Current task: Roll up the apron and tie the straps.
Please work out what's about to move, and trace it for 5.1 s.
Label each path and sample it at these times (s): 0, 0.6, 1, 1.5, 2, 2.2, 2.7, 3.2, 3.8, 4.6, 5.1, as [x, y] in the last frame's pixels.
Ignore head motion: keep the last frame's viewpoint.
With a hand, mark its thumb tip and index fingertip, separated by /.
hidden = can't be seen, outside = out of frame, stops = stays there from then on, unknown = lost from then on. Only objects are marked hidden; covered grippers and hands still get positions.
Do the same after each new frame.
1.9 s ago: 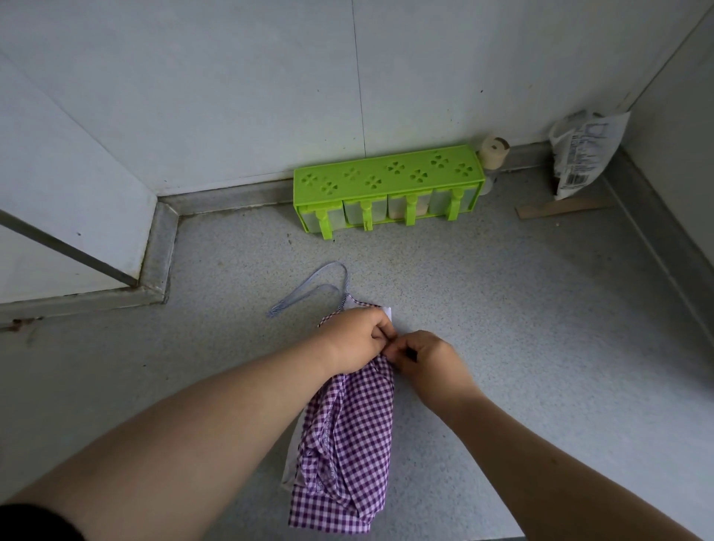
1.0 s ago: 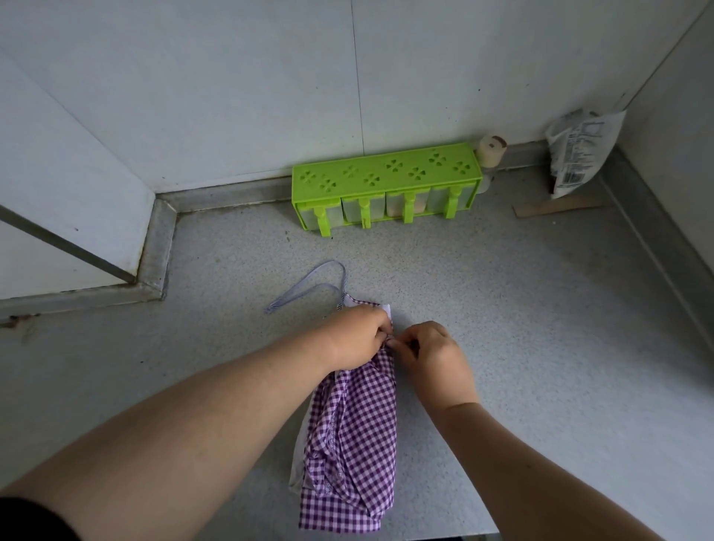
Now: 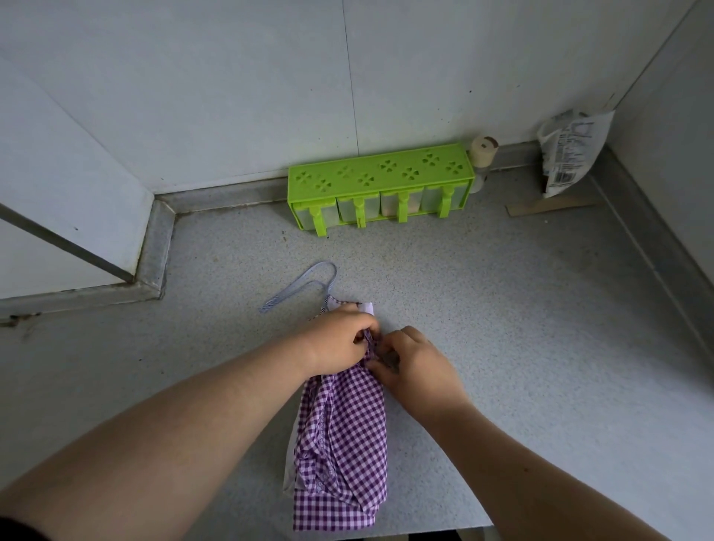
purple checkered apron: [341, 421] [343, 420] [340, 420] [375, 426] [387, 433] [382, 441] [341, 440] [278, 453] [225, 517] [245, 507] [209, 516]
left hand: [366, 341]/[381, 338] [375, 339]/[376, 340] [352, 309]/[354, 310] [336, 306]/[347, 323] [324, 332]/[326, 328] [318, 343]/[323, 336] [277, 322]/[275, 340] [203, 295]/[215, 345] [111, 295]/[194, 297] [132, 303]/[209, 296] [149, 298]/[217, 279]
right hand: [371, 363]/[381, 353] [381, 352]/[382, 357] [386, 349]/[389, 348] [343, 322]/[343, 316] [324, 328]/[326, 333] [319, 327]/[319, 342] [285, 325]/[284, 347] [286, 320]/[283, 346] [230, 293]/[228, 307] [286, 294]/[258, 274] [165, 354]/[154, 360]

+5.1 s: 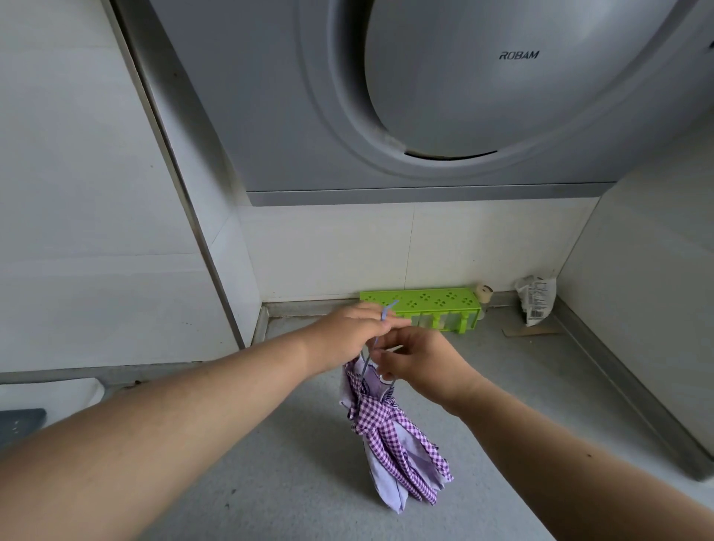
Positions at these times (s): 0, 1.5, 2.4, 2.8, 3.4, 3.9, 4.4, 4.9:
purple checkered apron: [394, 436] [405, 447] [412, 457] [422, 460] [422, 467] [421, 465] [424, 467] [430, 464]
left hand: [382, 325]/[403, 323] [374, 357]/[372, 379] [359, 368]/[389, 371] [372, 364]/[391, 363] [388, 376]/[400, 376] [396, 381]/[401, 377] [391, 374]/[399, 372] [391, 376]/[405, 374]
right hand: [375, 354]/[375, 354] [368, 382]/[382, 377] [406, 356]/[405, 374] [410, 368]/[406, 379] [413, 361]/[400, 363] [406, 351]/[424, 367] [397, 365]/[393, 369] [403, 373]/[390, 365]

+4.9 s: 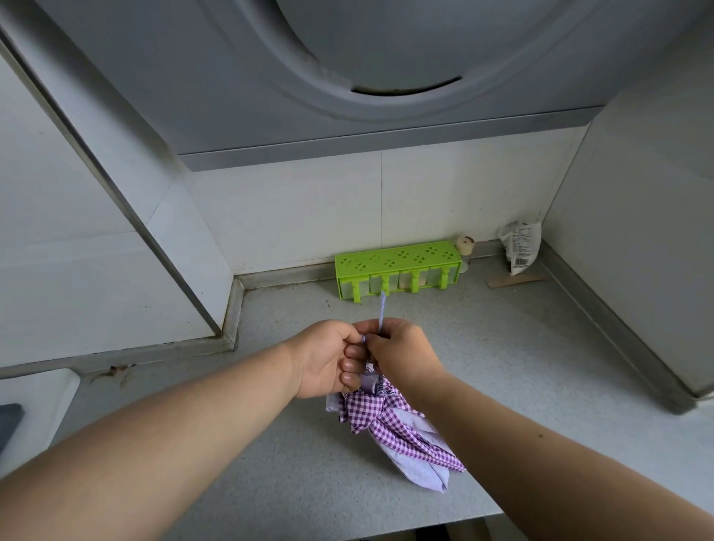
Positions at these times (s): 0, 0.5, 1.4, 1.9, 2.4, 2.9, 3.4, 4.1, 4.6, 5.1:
left hand: [357, 345]/[370, 344] [354, 342]/[359, 343] [358, 345]/[358, 339] [354, 341]/[353, 343] [350, 334]/[347, 337] [347, 338]/[338, 344] [347, 342]/[346, 351] [346, 335]/[344, 342] [331, 325]/[319, 336] [340, 309]/[339, 322]
right hand: [369, 342]/[354, 335] [358, 338]/[350, 339] [359, 331]/[354, 336] [365, 334]/[373, 334] [352, 344]/[359, 338] [355, 338]/[356, 346] [352, 361]/[354, 355] [350, 347]/[357, 348] [349, 372]/[355, 376] [369, 349]/[351, 334]

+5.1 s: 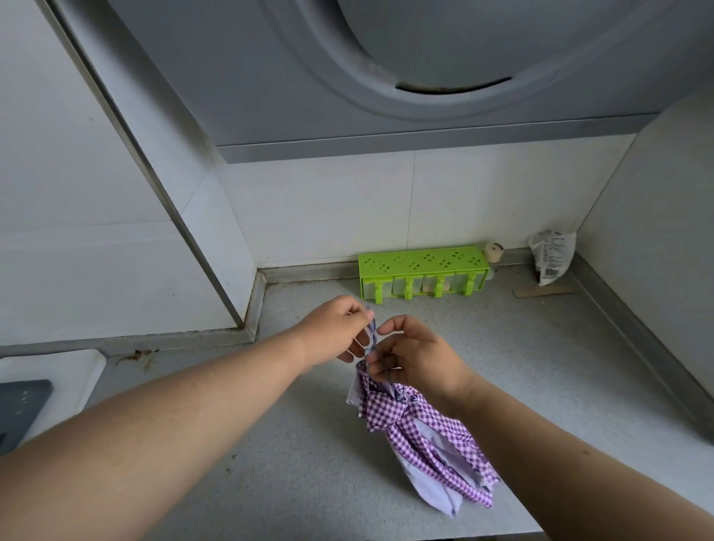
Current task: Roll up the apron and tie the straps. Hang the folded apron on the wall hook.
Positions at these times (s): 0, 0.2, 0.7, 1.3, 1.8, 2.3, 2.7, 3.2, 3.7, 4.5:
purple checkered apron: [423, 441] [391, 417] [320, 344] [295, 347] [224, 325] [177, 321] [110, 288] outside outside outside
left hand: [369, 310]/[366, 324] [342, 293]/[345, 312] [345, 265]/[352, 261] [290, 195]/[293, 222] [233, 144]/[231, 175] [126, 79]/[130, 117] outside/[19, 64] outside outside outside
right hand: [397, 354]/[380, 337] [405, 339]/[387, 310] [374, 286]/[356, 250] [322, 225]/[315, 201] [222, 168]/[236, 161] [163, 101]/[183, 76] [37, 21]/outside outside outside unknown

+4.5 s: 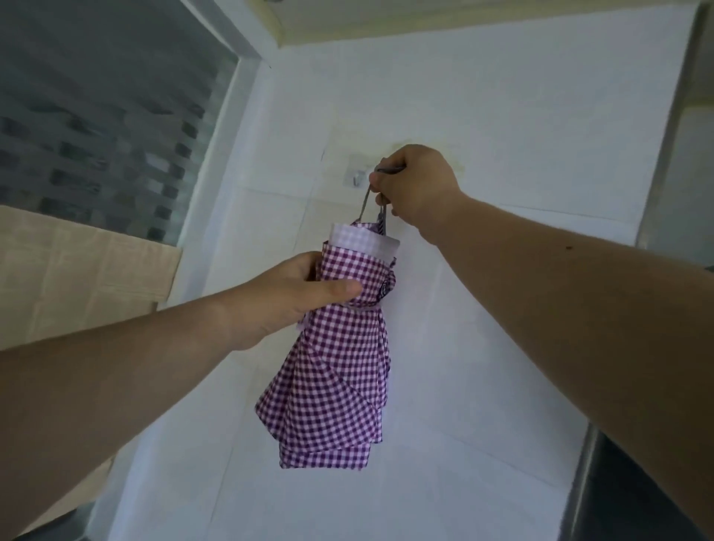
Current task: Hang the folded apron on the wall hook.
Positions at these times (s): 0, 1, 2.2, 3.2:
purple checkered apron: [337, 351] [298, 306] [306, 328] [294, 318]
left hand: [362, 283]/[363, 270] [305, 225]/[311, 232] [304, 342]/[306, 352] [272, 368]/[279, 370]
right hand: [376, 172]/[380, 175] [362, 164]/[371, 173] [307, 325]/[316, 326] [284, 374]/[287, 387]

